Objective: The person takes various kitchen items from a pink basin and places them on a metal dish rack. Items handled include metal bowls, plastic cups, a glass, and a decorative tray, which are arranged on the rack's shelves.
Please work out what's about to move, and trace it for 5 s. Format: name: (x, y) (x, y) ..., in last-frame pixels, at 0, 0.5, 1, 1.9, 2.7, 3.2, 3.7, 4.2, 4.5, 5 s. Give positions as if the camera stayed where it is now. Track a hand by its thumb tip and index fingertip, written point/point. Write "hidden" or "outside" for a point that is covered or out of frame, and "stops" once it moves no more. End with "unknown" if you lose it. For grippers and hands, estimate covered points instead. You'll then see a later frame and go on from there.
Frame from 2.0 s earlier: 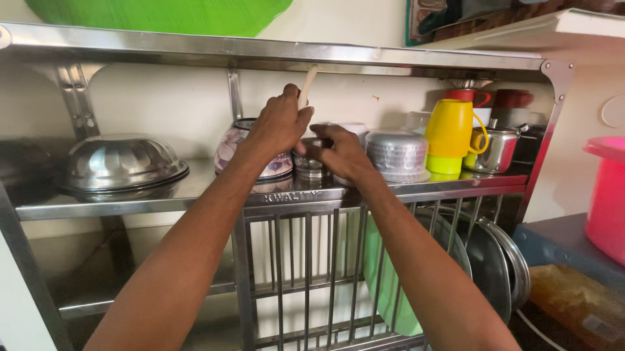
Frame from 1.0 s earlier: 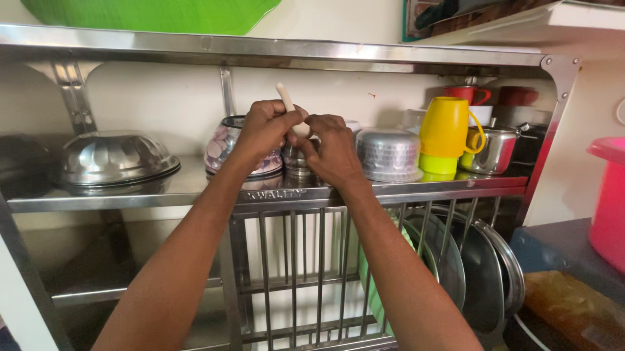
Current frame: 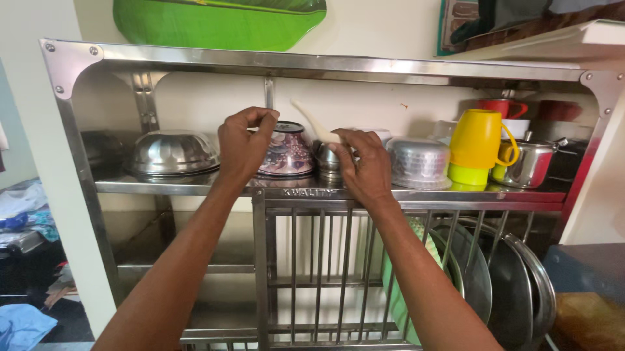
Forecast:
cream plastic spoon: (316, 127) (255, 119) (205, 133) hidden hidden hidden hidden hidden hidden hidden
left hand: (274, 117)/(274, 114) (252, 122)/(251, 110) (191, 125)/(187, 114) (79, 93)/(97, 89) (126, 87)/(120, 101) (141, 113)/(145, 135) (149, 116)/(155, 119) (254, 90)/(265, 100) (388, 103)/(399, 99) outside
right hand: (331, 145)/(335, 133) (285, 142)/(279, 126) (231, 145)/(232, 138) (103, 133)/(106, 127) (125, 148)/(136, 145) (130, 167)/(161, 136) (158, 172)/(168, 122) (266, 130)/(261, 96) (392, 142)/(389, 119) outside

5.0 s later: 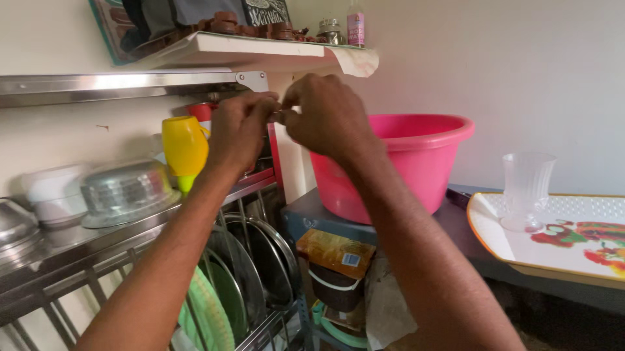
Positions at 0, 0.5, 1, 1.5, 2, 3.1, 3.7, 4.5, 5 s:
pink plastic basin: (395, 168) (364, 167) (373, 140) (369, 139) (370, 148) (386, 157) (381, 158) (392, 142) (363, 184)
round steel bowl: hidden hidden (357, 171) (357, 171) (361, 205) (393, 211) (384, 207) (369, 138) (345, 123)
small shallow steel dish: hidden hidden hidden (399, 195) (399, 195) (447, 202) (418, 201) (389, 112) (348, 93)
left hand: (271, 99)/(279, 101) (348, 122)/(338, 138) (341, 158)/(349, 145) (327, 210)/(344, 161) (347, 196)/(350, 183) (405, 215)/(431, 187) (398, 202)/(406, 183) (365, 131)/(366, 117) (341, 120)/(332, 121)
right hand: (282, 117)/(287, 114) (344, 161)/(358, 151) (369, 198)/(370, 179) (397, 241)/(379, 228) (409, 279)/(363, 240) (382, 280)/(394, 254) (381, 276)/(383, 260) (390, 206)/(381, 188) (389, 177)/(372, 161)

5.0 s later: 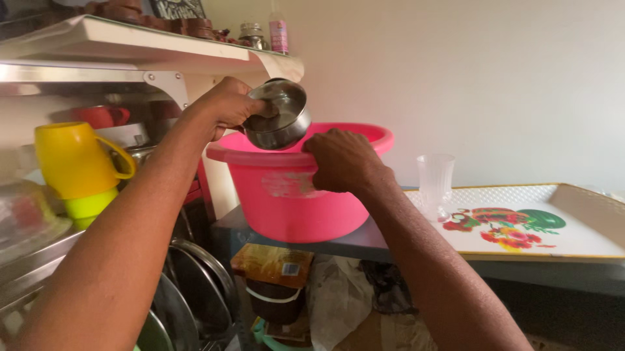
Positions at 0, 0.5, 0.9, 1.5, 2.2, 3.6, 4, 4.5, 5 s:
pink plastic basin: (299, 182) (192, 196) stops
round steel bowl: (277, 116) (273, 92) (238, 91) outside outside outside outside outside outside
small shallow steel dish: (277, 83) (246, 78) (217, 74) outside outside outside outside outside outside
left hand: (273, 113)/(264, 114) (264, 90)/(271, 98) (232, 103)/(236, 109) outside outside outside outside outside outside
right hand: (326, 173)/(309, 157) (289, 164)/(310, 81) (199, 123)/(262, 55) outside outside outside outside outside outside

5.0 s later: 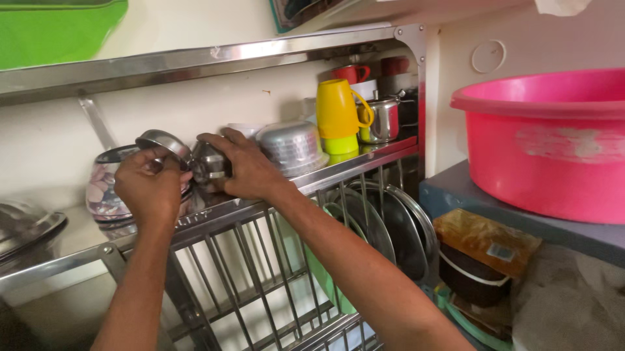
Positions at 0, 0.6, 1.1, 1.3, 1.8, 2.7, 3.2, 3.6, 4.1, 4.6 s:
round steel bowl: (210, 162) (211, 164) (213, 162) (216, 160) (222, 160) (229, 159) (212, 157) (221, 156) (221, 158) (218, 162)
small shallow steel dish: (164, 149) (162, 143) (167, 146) (169, 142) (171, 139) (184, 139) (179, 138) (189, 136) (190, 137) (202, 138)
left hand: (172, 155)/(171, 152) (166, 160)/(162, 150) (172, 161)/(161, 148) (175, 157)/(160, 145) (203, 152)/(167, 142) (201, 144)/(197, 144) (193, 147)/(185, 146) (201, 148)/(193, 143) (204, 147)/(196, 141) (207, 149)/(204, 156)
right hand: (209, 193)/(199, 135) (210, 193)/(219, 128) (215, 187)/(215, 128) (211, 187)/(219, 130) (206, 192)/(221, 132) (201, 169)/(231, 135) (195, 167)/(224, 134) (207, 161)/(230, 131) (211, 163)/(233, 129) (204, 184)/(211, 116)

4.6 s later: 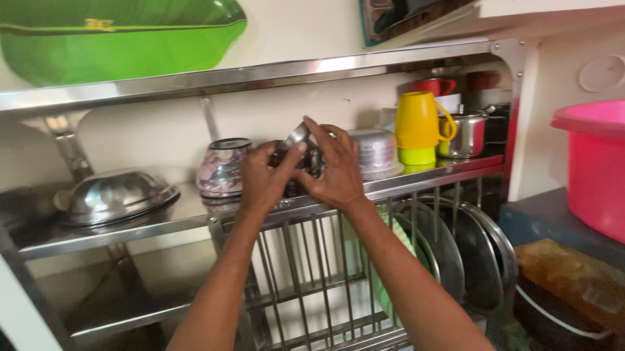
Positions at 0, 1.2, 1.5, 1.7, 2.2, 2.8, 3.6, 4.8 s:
small shallow steel dish: (297, 137) (210, 138) (142, 168) (114, 169) (107, 185) (139, 182) (149, 163) (115, 191)
fluted wide steel bowl: (119, 198) (119, 198) (119, 198) (119, 198) (119, 198) (127, 198) (117, 192) (93, 173)
left hand: (300, 147)/(296, 153) (200, 175)/(180, 148) (100, 193)/(83, 170) (41, 187)/(28, 172) (80, 198)/(48, 164) (101, 231)/(114, 200) (104, 221)/(122, 193) (89, 191)/(98, 168)
right hand: (292, 177)/(307, 119) (199, 152)/(212, 117) (131, 184)/(145, 147) (97, 184)/(117, 149) (88, 194)/(106, 170) (123, 177)/(150, 171) (157, 144)/(151, 156) (102, 201)/(141, 184)

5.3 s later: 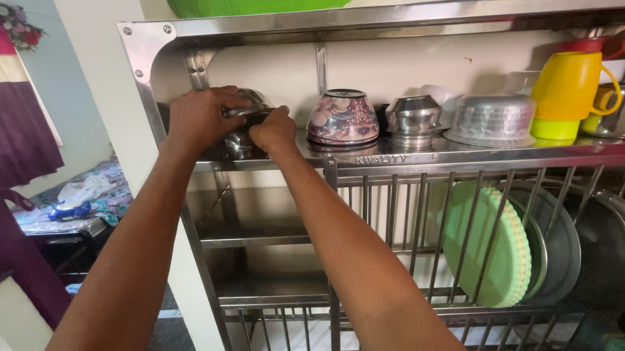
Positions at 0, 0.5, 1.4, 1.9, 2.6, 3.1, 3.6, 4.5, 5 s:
fluted wide steel bowl: (240, 104) (232, 117) (244, 130) (238, 141) hidden hidden hidden hidden hidden
left hand: (240, 122)/(244, 105) (233, 142)/(243, 122) (235, 136)/(236, 109) (296, 119)/(298, 95) outside unknown
right hand: (251, 128)/(282, 115) (249, 125)/(279, 118) (273, 124)/(275, 132) (301, 116)/(295, 103) outside unknown

